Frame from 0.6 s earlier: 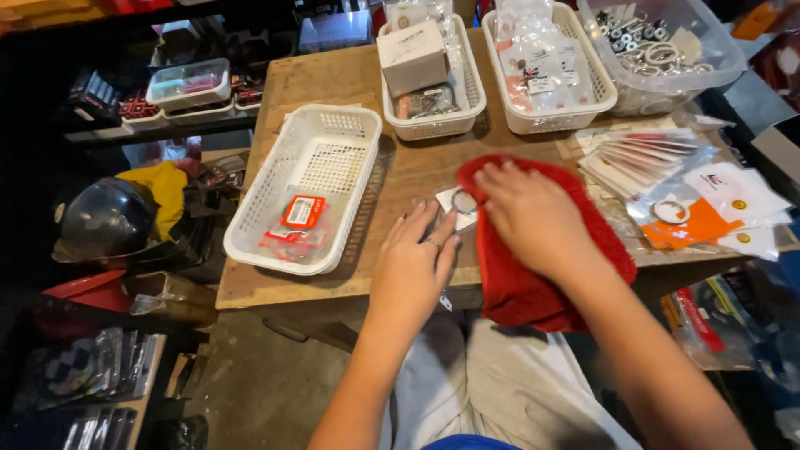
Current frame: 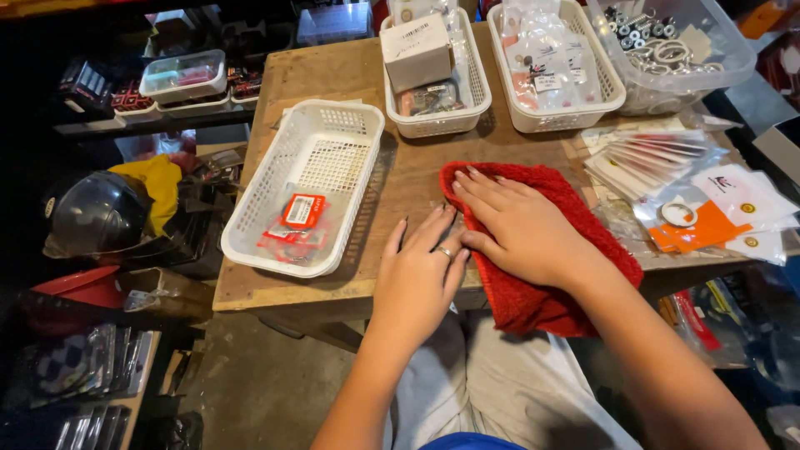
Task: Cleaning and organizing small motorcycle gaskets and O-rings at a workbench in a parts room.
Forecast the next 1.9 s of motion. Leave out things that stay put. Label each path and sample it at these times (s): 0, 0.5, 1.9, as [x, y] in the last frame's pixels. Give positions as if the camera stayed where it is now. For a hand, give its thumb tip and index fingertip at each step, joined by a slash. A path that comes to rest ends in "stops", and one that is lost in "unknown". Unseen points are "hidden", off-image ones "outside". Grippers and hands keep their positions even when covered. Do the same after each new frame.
red cloth: [541, 250] [558, 258] [564, 263]
small clear O-ring packet with white card: [465, 215] [470, 223] [480, 274]
left hand: [465, 255]/[464, 227] [463, 256]/[444, 205] [440, 272]/[451, 251]
right hand: [465, 237]/[458, 192] [492, 265]/[490, 206] [559, 190]/[551, 179]

